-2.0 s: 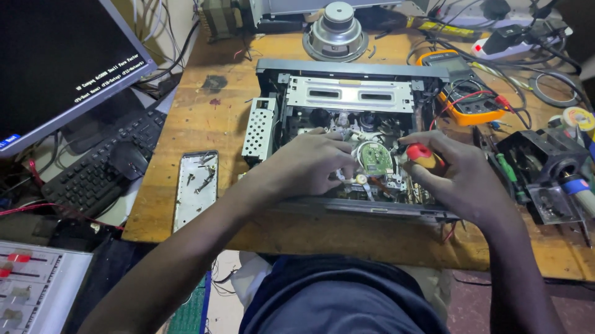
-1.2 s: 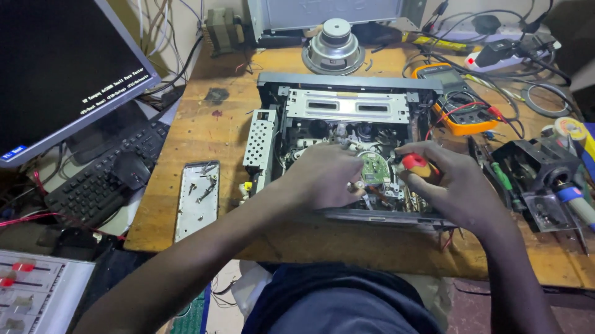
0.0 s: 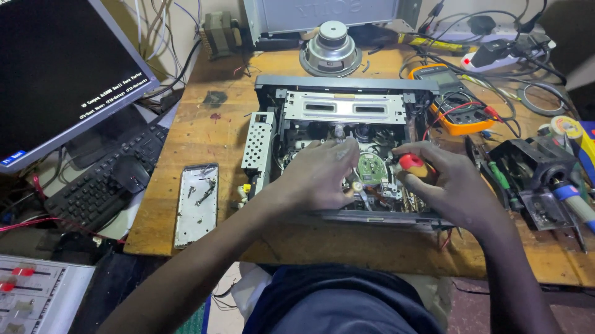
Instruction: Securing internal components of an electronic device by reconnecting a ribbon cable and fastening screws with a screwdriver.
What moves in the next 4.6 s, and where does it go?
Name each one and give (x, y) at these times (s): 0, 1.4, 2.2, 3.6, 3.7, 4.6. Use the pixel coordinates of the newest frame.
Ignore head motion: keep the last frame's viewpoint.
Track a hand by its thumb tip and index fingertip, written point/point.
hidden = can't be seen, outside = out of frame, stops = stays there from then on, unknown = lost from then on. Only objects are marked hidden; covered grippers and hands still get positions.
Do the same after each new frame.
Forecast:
red and yellow screwdriver: (413, 165) (412, 165) (412, 166) (443, 160) (443, 160) (445, 168)
left hand: (355, 195)/(353, 168) (352, 191)/(350, 152) (334, 184)/(345, 153) (290, 176)/(290, 136) (291, 178)/(291, 137) (326, 177)/(324, 163)
right hand: (401, 175)/(393, 157) (400, 176)/(393, 159) (400, 176)/(393, 157) (435, 160)/(434, 146) (433, 160)/(433, 146) (419, 161)/(424, 148)

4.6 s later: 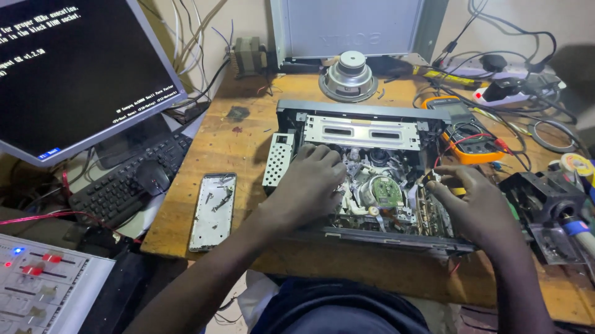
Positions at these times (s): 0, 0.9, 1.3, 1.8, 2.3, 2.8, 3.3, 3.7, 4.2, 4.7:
left hand: (341, 194)/(340, 180) (337, 194)/(347, 188) (329, 193)/(351, 183) (329, 180)/(350, 172) (318, 198)/(326, 177) (330, 197)/(332, 176) (336, 200)/(334, 179) (336, 199)/(334, 175) (337, 199)/(334, 175) (333, 180)/(329, 161)
right hand: (431, 185)/(436, 173) (428, 189)/(437, 177) (428, 188)/(434, 176) (430, 188)/(434, 176) (426, 191)/(432, 175) (423, 192)/(430, 180) (423, 193)/(432, 179) (422, 193)/(430, 180) (422, 193)/(428, 181) (447, 180)/(446, 165)

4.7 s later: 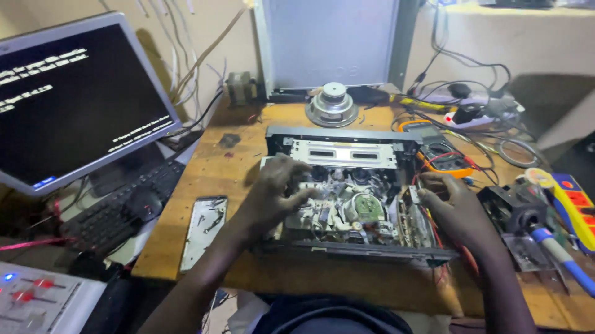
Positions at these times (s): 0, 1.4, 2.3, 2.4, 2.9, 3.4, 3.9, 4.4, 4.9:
left hand: (316, 193)/(312, 177) (319, 158)/(331, 135) (320, 158)/(331, 130) (317, 157)/(328, 133) (290, 139)/(294, 126) (224, 213)/(211, 186) (200, 225)/(207, 215) (222, 207)/(220, 209) (214, 211)/(220, 212)
right hand: (420, 192)/(420, 179) (417, 197)/(421, 180) (443, 189)/(438, 178) (461, 187)/(460, 175) (425, 193)/(420, 183) (419, 196)/(416, 183) (412, 193)/(410, 181) (424, 191)/(422, 184) (426, 189)/(424, 183)

